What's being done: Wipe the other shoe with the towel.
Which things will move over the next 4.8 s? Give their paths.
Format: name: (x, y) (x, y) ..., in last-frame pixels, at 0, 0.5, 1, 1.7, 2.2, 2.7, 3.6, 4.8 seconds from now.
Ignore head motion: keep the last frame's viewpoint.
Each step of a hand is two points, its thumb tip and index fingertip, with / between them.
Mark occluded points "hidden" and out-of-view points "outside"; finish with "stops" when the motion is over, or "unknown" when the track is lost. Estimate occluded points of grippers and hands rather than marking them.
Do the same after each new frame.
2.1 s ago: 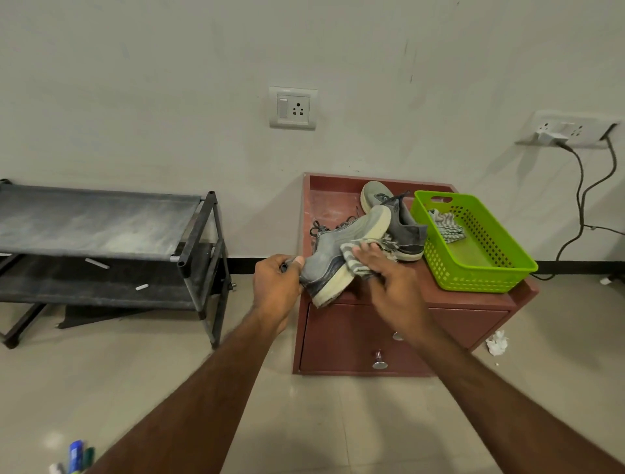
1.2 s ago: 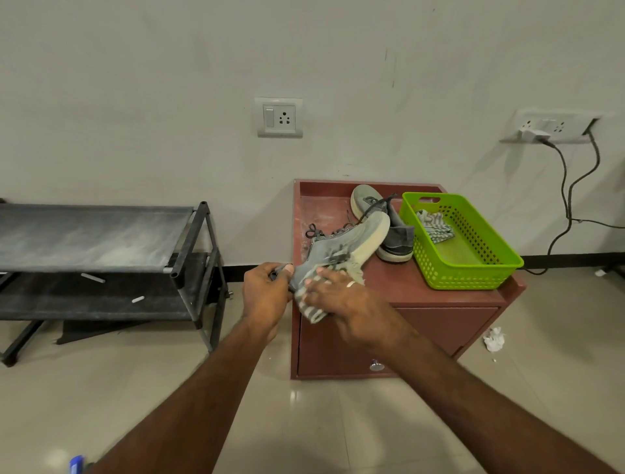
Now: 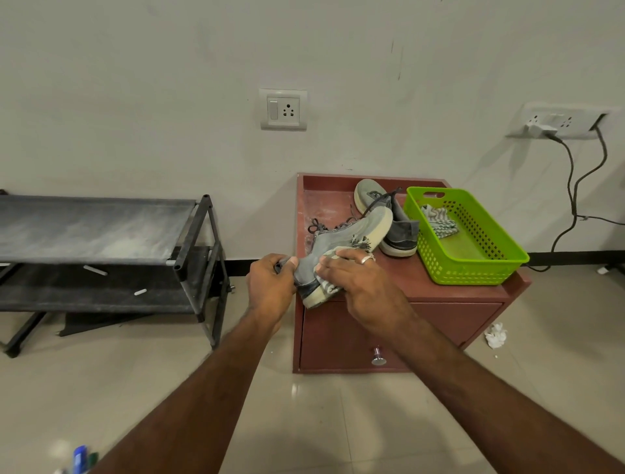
checked grey and white towel: (332, 272) (367, 251) (368, 242) (327, 265) (341, 261) (313, 272) (349, 268) (366, 299)
left hand: (294, 258)/(299, 263) (293, 258)/(298, 261) (292, 258)/(299, 265) (297, 259)/(302, 263) (297, 257)/(301, 264) (293, 261)/(298, 267) (291, 262)/(297, 265) (356, 302)/(327, 242)
right hand: (340, 276)/(319, 268) (379, 269)/(353, 248) (368, 248)/(356, 228) (345, 282)/(314, 274) (356, 273)/(329, 258) (307, 298)/(296, 299) (356, 281)/(331, 256) (357, 270)/(354, 270)

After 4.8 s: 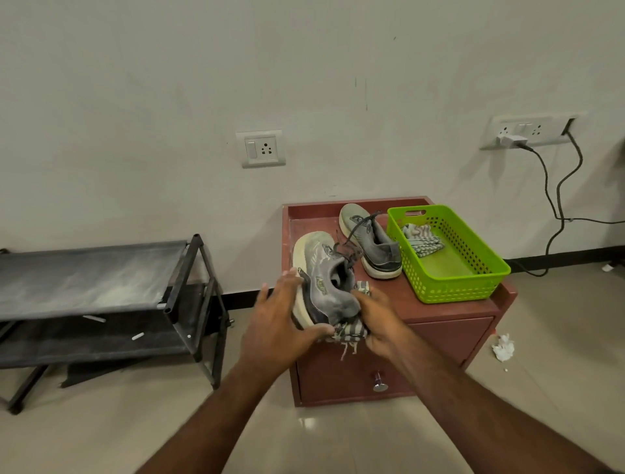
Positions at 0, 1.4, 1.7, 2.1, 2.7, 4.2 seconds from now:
grey sneaker with cream sole: (324, 278) (334, 286) (343, 290) (342, 290) (334, 279) (342, 291)
checked grey and white towel: (352, 326) (354, 314) (399, 305) (399, 332) (339, 293) (393, 305)
left hand: (335, 333)/(304, 275) (345, 348)/(328, 276) (350, 343)/(328, 276) (349, 337)/(328, 272) (347, 337)/(311, 267) (347, 333)/(326, 270)
right hand: (340, 298)/(338, 298) (367, 332)/(347, 312) (402, 304)/(389, 290) (396, 319)/(381, 312) (349, 306)/(322, 291) (399, 304)/(379, 285)

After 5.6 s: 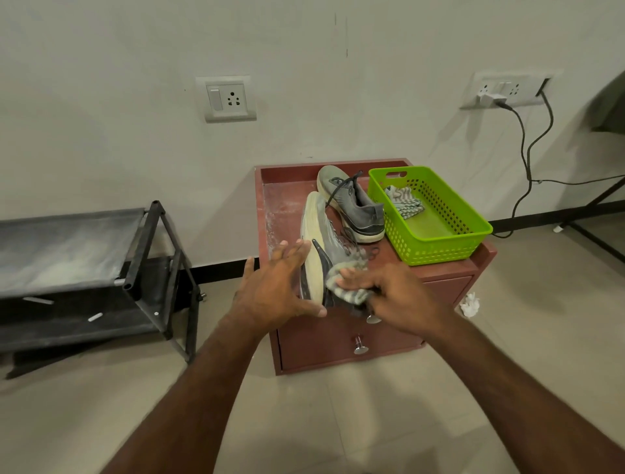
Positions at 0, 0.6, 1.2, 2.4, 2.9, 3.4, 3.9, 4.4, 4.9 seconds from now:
grey sneaker with cream sole: (325, 250) (324, 253) (326, 251) (324, 252) (323, 252) (316, 279) stops
checked grey and white towel: (347, 280) (350, 258) (367, 249) (349, 245) (359, 271) (359, 295) (349, 242) (363, 243) (369, 251)
left hand: (329, 310)/(306, 234) (328, 304)/(305, 235) (328, 301)/(303, 235) (327, 300)/(307, 236) (328, 294)/(300, 237) (315, 290)/(291, 260) (313, 288)/(302, 264) (312, 286)/(302, 266) (319, 289)/(301, 256)
right hand: (362, 295)/(339, 283) (368, 272)/(344, 250) (380, 260)/(360, 236) (362, 274)/(339, 250) (356, 273)/(346, 258) (363, 270)/(349, 264) (359, 251)/(345, 227) (371, 260)/(352, 231) (383, 261)/(365, 237)

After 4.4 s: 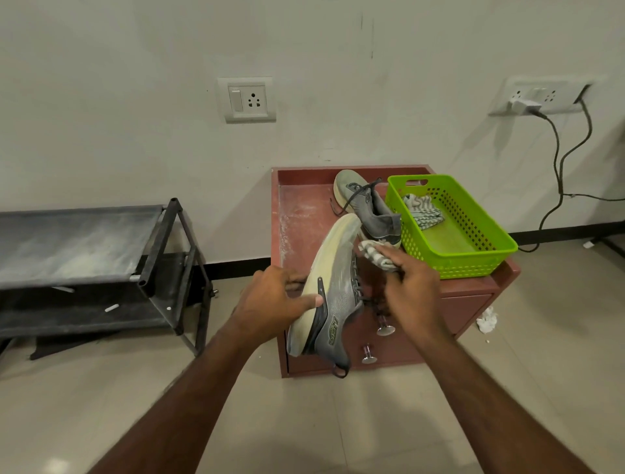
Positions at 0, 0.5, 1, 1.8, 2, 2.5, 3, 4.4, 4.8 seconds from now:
checked grey and white towel: (378, 256) (384, 264) (377, 265) (346, 279) (363, 278) (361, 279) (359, 276) (347, 263) (337, 263)
left hand: (323, 299)/(315, 277) (330, 303)/(314, 266) (332, 304)/(321, 270) (324, 292)/(324, 255) (323, 292)/(323, 256) (320, 293)/(318, 256) (320, 294)/(319, 256) (319, 300)/(320, 256) (325, 300)/(322, 272)
right hand: (386, 274)/(367, 244) (399, 275)/(381, 249) (394, 276)/(377, 249) (358, 299)/(337, 278) (369, 292)/(353, 276) (368, 293)/(351, 275) (370, 291)/(351, 273) (343, 278)/(335, 257) (347, 281)/(333, 256)

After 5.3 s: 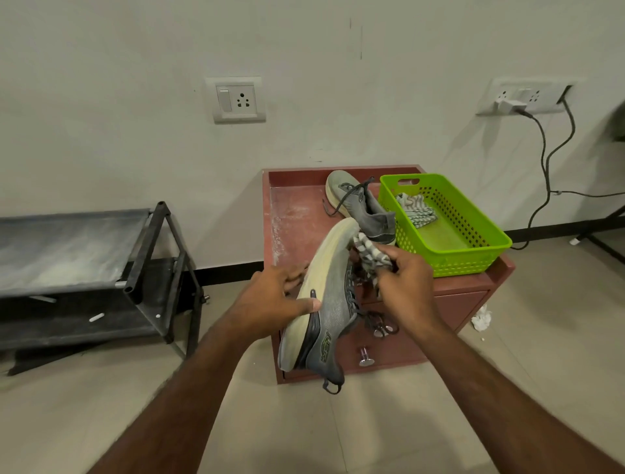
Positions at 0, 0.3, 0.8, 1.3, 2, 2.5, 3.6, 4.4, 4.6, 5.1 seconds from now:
grey sneaker with cream sole: (324, 299) (321, 301) (319, 304) (318, 305) (312, 309) (319, 307) (311, 305) (327, 306) stops
checked grey and white towel: (371, 256) (347, 269) (335, 245) (364, 254) (353, 231) (352, 261) (344, 257) (368, 253) (347, 251) (346, 233)
left hand: (322, 310)/(308, 262) (319, 306)/(311, 254) (338, 298)/(331, 250) (324, 303)/(314, 240) (316, 305)/(310, 242) (326, 305)/(314, 241) (314, 301)/(304, 241) (324, 302)/(319, 252) (318, 301)/(313, 251) (317, 300)/(314, 250)
right hand: (378, 265)/(366, 240) (359, 288)/(342, 265) (347, 274)/(334, 241) (376, 259)/(365, 235) (365, 255)/(353, 223) (361, 278)/(343, 260) (353, 287)/(331, 260) (378, 257)/(369, 238) (366, 275)/(349, 243) (357, 264)/(340, 231)

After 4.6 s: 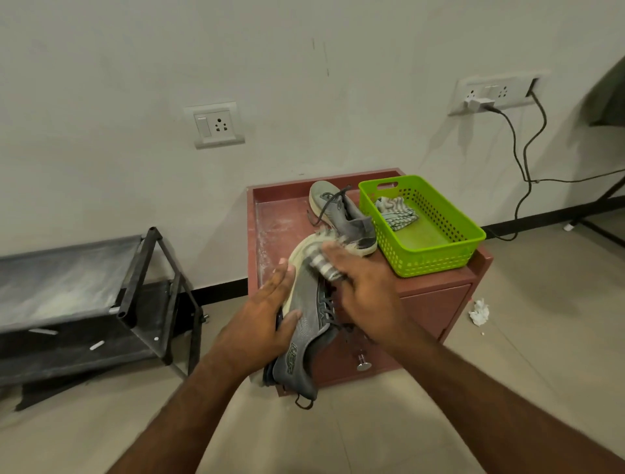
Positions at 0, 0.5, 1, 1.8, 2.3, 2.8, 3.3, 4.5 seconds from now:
grey sneaker with cream sole: (305, 315) (307, 315) (304, 312) (298, 289) (303, 288) (300, 244) (298, 235) (311, 226)
checked grey and white towel: (325, 258) (322, 241) (334, 247) (352, 269) (357, 307) (348, 279) (349, 276) (421, 226)
left hand: (300, 309)/(291, 262) (300, 309)/(293, 261) (294, 303)/(286, 261) (277, 273)/(273, 266) (330, 319)/(294, 310) (312, 272)/(292, 252) (310, 269)/(296, 257) (346, 268)/(338, 270)
right hand: (345, 279)/(326, 250) (336, 270)/(317, 240) (343, 269)/(325, 243) (353, 258)/(349, 260) (352, 294)/(352, 290) (350, 263)/(350, 261) (343, 261)/(352, 252) (428, 218)/(422, 215)

